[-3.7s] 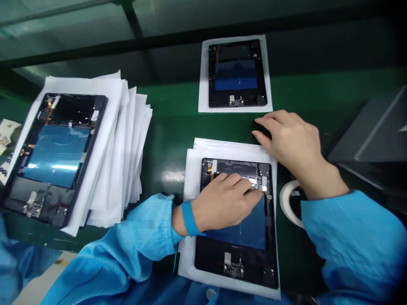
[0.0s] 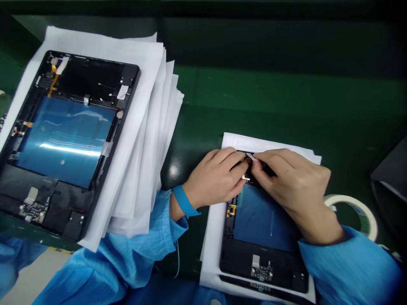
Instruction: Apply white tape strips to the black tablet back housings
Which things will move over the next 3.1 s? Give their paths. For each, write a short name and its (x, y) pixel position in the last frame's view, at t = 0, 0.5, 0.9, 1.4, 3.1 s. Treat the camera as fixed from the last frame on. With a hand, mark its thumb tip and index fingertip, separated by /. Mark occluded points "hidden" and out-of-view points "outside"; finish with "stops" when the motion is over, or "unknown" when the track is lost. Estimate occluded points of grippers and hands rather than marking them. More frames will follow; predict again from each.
left hand: (246, 178)/(247, 167) (243, 179)/(245, 169) (241, 176)/(244, 166) (240, 168)/(250, 156) (237, 171)/(245, 159)
right hand: (257, 161)/(255, 160) (251, 162)/(249, 157) (252, 168)/(242, 161) (363, 230)/(364, 223) unknown

